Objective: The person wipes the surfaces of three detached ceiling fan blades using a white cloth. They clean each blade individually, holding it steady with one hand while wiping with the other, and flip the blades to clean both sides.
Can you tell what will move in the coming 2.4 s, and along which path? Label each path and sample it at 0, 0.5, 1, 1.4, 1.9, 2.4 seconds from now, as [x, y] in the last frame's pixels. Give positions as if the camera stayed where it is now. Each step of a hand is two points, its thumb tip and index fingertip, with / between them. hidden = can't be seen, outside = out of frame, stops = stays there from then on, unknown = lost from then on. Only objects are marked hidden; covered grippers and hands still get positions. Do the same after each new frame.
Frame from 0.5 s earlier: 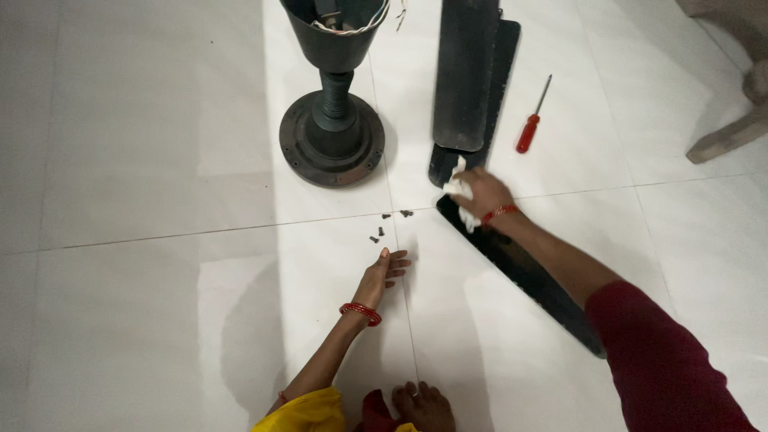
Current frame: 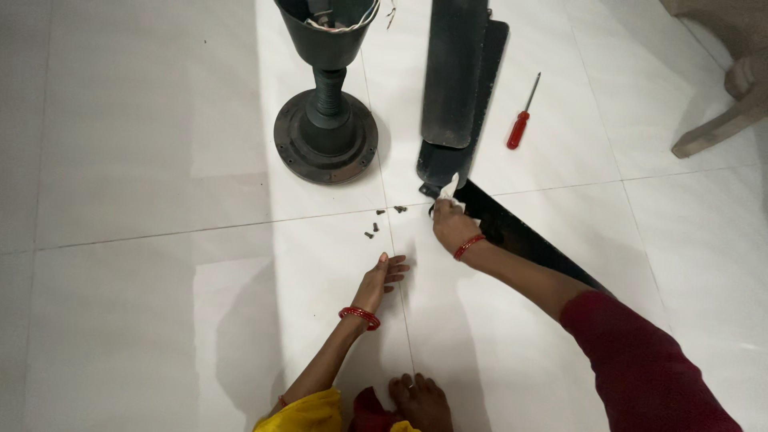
black ceiling fan blade: [514, 238] [485, 249] [472, 272] [460, 273] [445, 237] [387, 206]
white cloth: [451, 194] [420, 211] [392, 243] [421, 229] [446, 168] [444, 170]
left hand: [383, 252]/[404, 259] [398, 256]/[407, 258] [375, 247]/[393, 248] [361, 239]/[383, 244] [410, 246]/[398, 224] [411, 277]/[390, 213]
right hand: [446, 220]/[446, 206] [421, 240]/[416, 219] [408, 253]/[397, 231] [427, 231]/[426, 207] [452, 170]/[450, 161] [446, 173]/[444, 171]

